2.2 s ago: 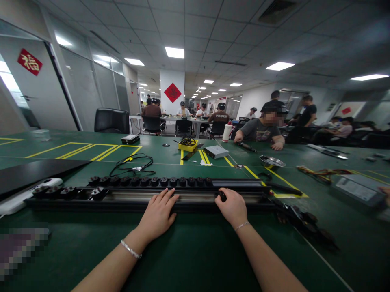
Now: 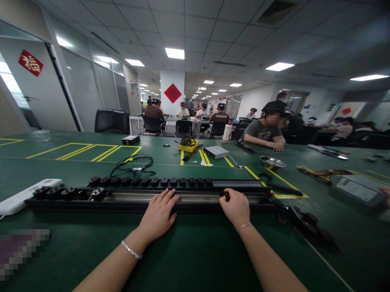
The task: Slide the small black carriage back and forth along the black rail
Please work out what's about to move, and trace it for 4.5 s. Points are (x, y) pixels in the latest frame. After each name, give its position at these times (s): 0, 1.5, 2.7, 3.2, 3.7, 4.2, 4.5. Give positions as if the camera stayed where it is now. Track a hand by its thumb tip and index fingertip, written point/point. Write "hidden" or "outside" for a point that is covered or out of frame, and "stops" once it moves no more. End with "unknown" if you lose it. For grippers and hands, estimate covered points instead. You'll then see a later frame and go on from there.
right hand: (225, 196)/(224, 192) (227, 197)/(226, 192) (230, 197)/(231, 190) stops

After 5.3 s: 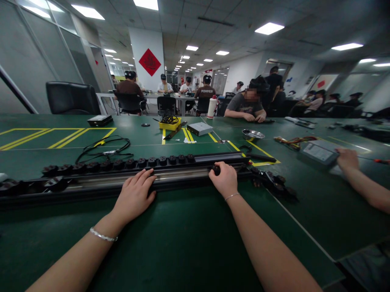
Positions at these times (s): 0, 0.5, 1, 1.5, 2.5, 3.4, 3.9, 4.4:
small black carriage with knob: (216, 170) (217, 169) (219, 169) (221, 169) (223, 169) (226, 169) stops
right hand: (213, 171)/(214, 166) (214, 171)/(215, 167) (216, 170)/(216, 167) (218, 171)/(219, 165) (220, 170)/(222, 165) (223, 170)/(224, 165) stops

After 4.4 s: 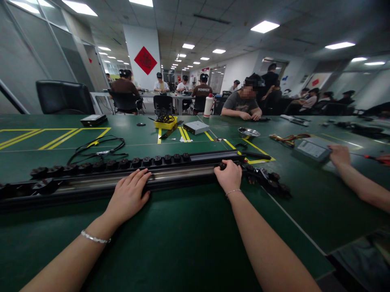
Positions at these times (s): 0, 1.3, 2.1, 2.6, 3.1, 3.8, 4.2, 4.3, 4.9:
small black carriage with knob: (222, 166) (227, 165) (227, 165) (226, 166) (231, 165) (233, 165) stops
left hand: (148, 190)/(151, 173) (147, 190)/(150, 174) (191, 184)/(187, 168) (196, 184)/(198, 170) (195, 184)/(198, 170) stops
right hand: (219, 168)/(222, 162) (223, 167)/(226, 162) (223, 167)/(226, 162) (223, 167)/(226, 162) (228, 166)/(231, 162) (230, 166)/(232, 162) stops

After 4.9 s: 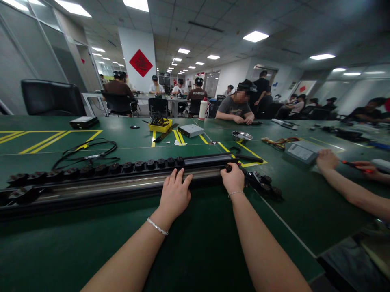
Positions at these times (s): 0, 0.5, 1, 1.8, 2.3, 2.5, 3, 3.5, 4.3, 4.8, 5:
small black carriage with knob: (229, 169) (230, 168) (233, 168) (233, 168) (233, 167) (233, 167) (233, 167) (233, 167) (235, 167) stops
right hand: (226, 170)/(228, 165) (226, 170)/(228, 165) (229, 169)/(232, 164) (230, 170)/(233, 164) (230, 169)/(233, 164) (230, 169)/(233, 164) (231, 169)/(233, 162) (231, 169)/(232, 162) (234, 169)/(234, 161) (236, 169)/(236, 161) (237, 170)/(236, 161)

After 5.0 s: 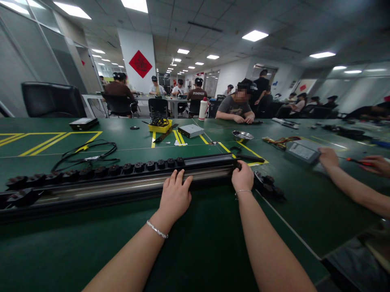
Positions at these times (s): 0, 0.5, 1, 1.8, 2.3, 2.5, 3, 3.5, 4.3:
small black carriage with silver-centered knob: (21, 196) (21, 196) (21, 196) (21, 196) (21, 196) (21, 196) (21, 196) (21, 196) (30, 197)
right hand: (238, 170)/(237, 161) (242, 170)/(240, 162) (241, 170)/(238, 164) (187, 181)/(182, 173) (186, 181)/(182, 176) (186, 180)/(183, 176) (161, 186)/(164, 174) (150, 190)/(148, 179) (150, 189)/(149, 181)

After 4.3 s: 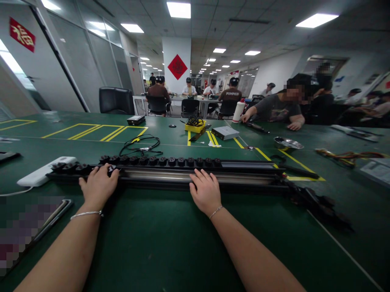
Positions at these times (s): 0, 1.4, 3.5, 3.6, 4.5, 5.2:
small black carriage with silver-centered knob: (112, 171) (115, 173) (118, 173) (118, 173) (124, 172) (129, 173)
left hand: (117, 169)/(110, 166) (122, 171)/(115, 167) (122, 172)/(119, 166) (123, 172)/(121, 167) (128, 171)/(125, 165) (128, 175)/(129, 168)

